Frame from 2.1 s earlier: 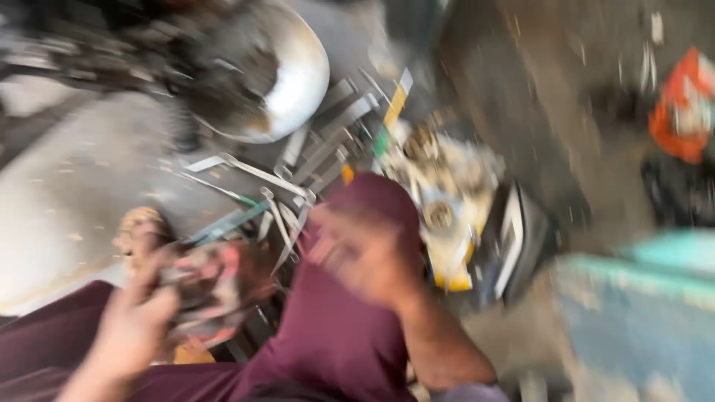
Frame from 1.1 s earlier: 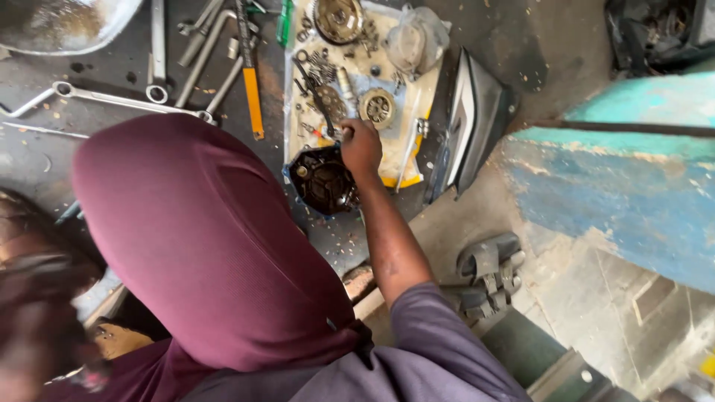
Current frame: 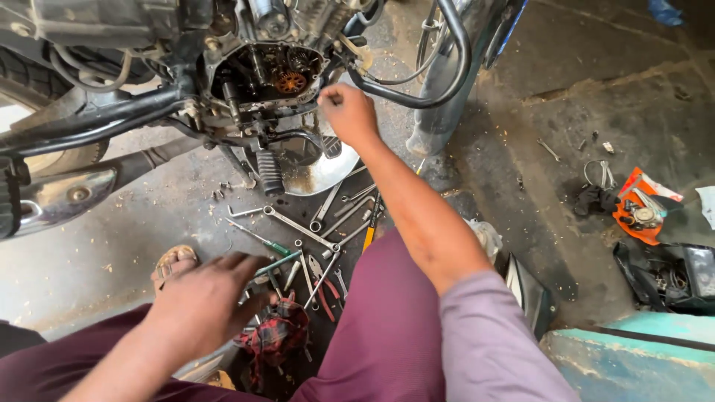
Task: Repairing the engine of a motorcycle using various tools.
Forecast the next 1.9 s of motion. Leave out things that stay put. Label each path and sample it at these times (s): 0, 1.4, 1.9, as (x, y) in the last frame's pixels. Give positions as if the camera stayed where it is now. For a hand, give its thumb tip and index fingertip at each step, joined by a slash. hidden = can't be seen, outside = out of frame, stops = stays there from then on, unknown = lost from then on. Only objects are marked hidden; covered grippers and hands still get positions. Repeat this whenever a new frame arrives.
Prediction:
right hand: (319, 102)/(322, 97) outside outside

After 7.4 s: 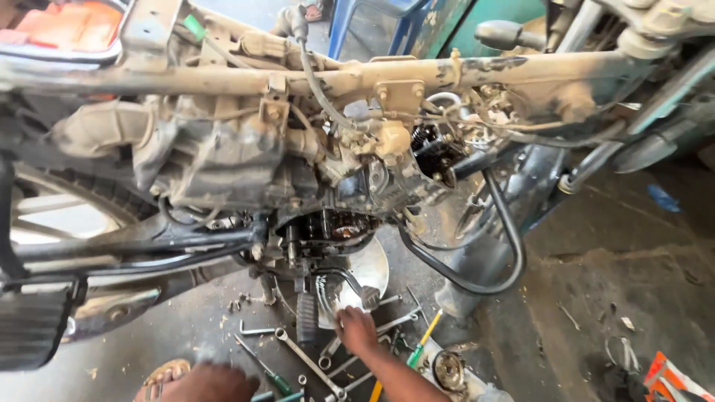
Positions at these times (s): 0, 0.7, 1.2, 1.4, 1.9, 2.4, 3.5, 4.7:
thin black chain loop: (325, 299) (344, 280) (362, 263) (367, 260) (366, 260) (361, 260) (367, 270) (365, 278)
right hand: (333, 330)/(336, 324) (364, 261)/(368, 259) (381, 258)/(387, 253) (383, 252)/(389, 246) (382, 249)/(391, 245) (371, 248)/(377, 242) (389, 249)/(399, 244) (382, 264)/(387, 258)

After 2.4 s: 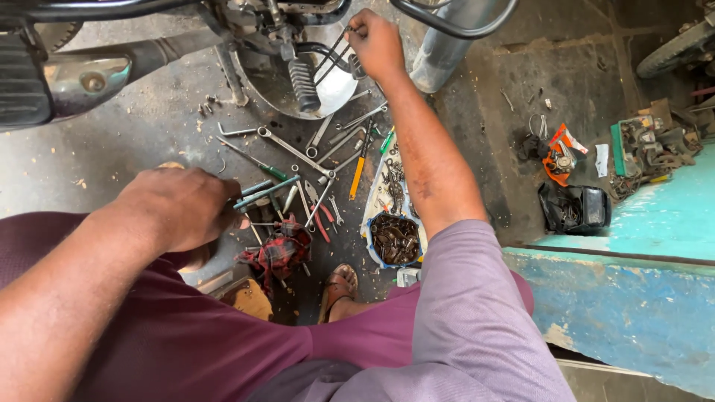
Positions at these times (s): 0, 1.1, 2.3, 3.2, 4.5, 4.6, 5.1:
thin black chain loop: (333, 55) (347, 63) (344, 76) (347, 91) (347, 90) (346, 88) (359, 65)
left hand: (241, 220)/(229, 206) (248, 220)/(227, 210) (252, 226)/(232, 209) (254, 231)/(236, 207) (253, 229)/(233, 209) (254, 229)/(234, 209) (258, 225)/(243, 201)
right hand: (348, 34)/(355, 25) (374, 28)/(386, 22) (363, 55)/(368, 45) (372, 75)/(372, 65) (369, 77)/(368, 65) (370, 75)/(369, 64) (336, 115)/(335, 125)

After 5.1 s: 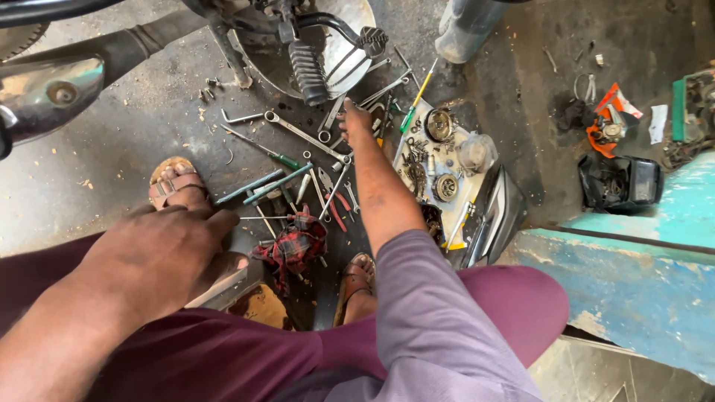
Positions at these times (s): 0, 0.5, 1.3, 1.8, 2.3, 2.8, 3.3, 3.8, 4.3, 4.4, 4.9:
red checked rag: (294, 246) (294, 246) (309, 238) (299, 196) (296, 190) (358, 190) (327, 185) (322, 198) (312, 201) (316, 200) (320, 200)
round metal drain pan: (307, 54) (306, 69) (326, 46) stops
left hand: (241, 258)/(227, 226) (247, 238)/(236, 214) (236, 258)/(241, 228) (302, 209)/(291, 155) (305, 189)/(297, 163) (374, 241)/(401, 148) (304, 190)/(324, 159) (296, 202)/(335, 168) (292, 211)/(329, 173) (297, 208)/(334, 170) (305, 207)/(337, 174)
right hand: (344, 100)/(342, 110) (337, 101)/(341, 107) (330, 228)/(320, 218) (295, 265)/(280, 249) (311, 249)/(319, 195) (356, 189)/(345, 169) outside outside outside outside outside

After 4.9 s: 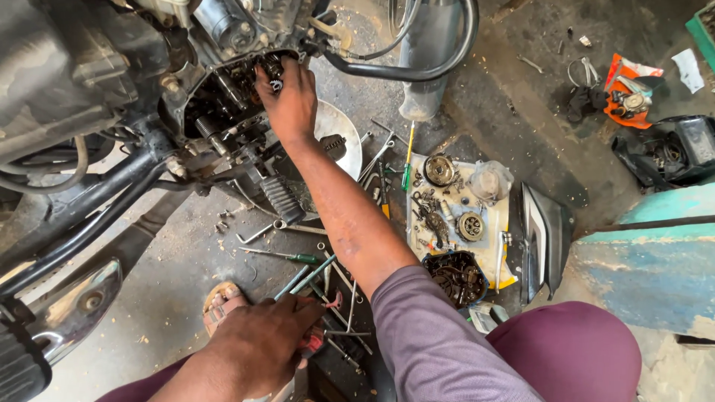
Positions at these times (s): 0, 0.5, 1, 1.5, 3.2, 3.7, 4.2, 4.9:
red checked rag: (312, 339) (310, 337) (313, 339) (306, 327) (205, 349) (191, 365) (194, 389) (179, 348)
L-shaped steel socket wrench: (256, 233) (256, 233) (256, 233) (256, 233) (256, 233) (256, 233) (256, 233) (216, 310)
left hand: (296, 359)/(318, 310) (297, 359)/(315, 314) (297, 360)/(321, 307) (293, 349)/(310, 307) (219, 361)/(215, 356) (199, 365)/(219, 376) outside/(190, 398) outside/(192, 383)
right hand: (260, 75)/(281, 59) (250, 74)/(276, 80) (258, 79)/(267, 87) (266, 86)/(274, 85) (423, 364)/(413, 360) (368, 330)/(369, 325) (339, 290)/(338, 287) (236, 309)/(233, 306)

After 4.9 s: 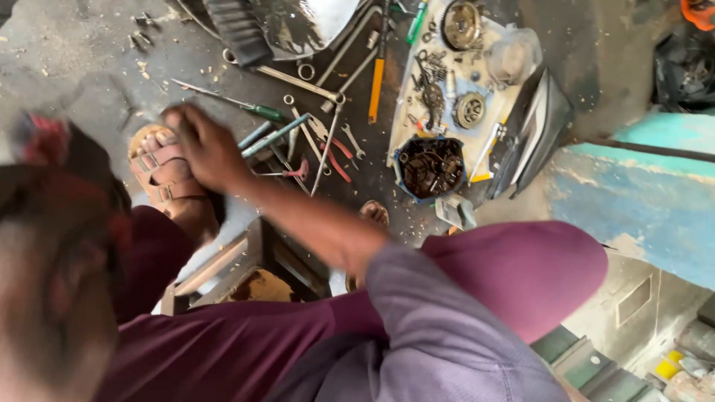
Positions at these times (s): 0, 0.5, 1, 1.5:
red checked rag: (61, 168) (55, 201) (227, 227) hidden
L-shaped steel socket wrench: (145, 115) (259, 214) (56, 246) hidden
left hand: (77, 250)/(91, 222) (32, 180)/(80, 188) (99, 197)/(190, 139) (269, 40)/(242, 15)
right hand: (176, 121)/(171, 115) (334, 211)/(322, 195) (220, 326)/(258, 127) unknown

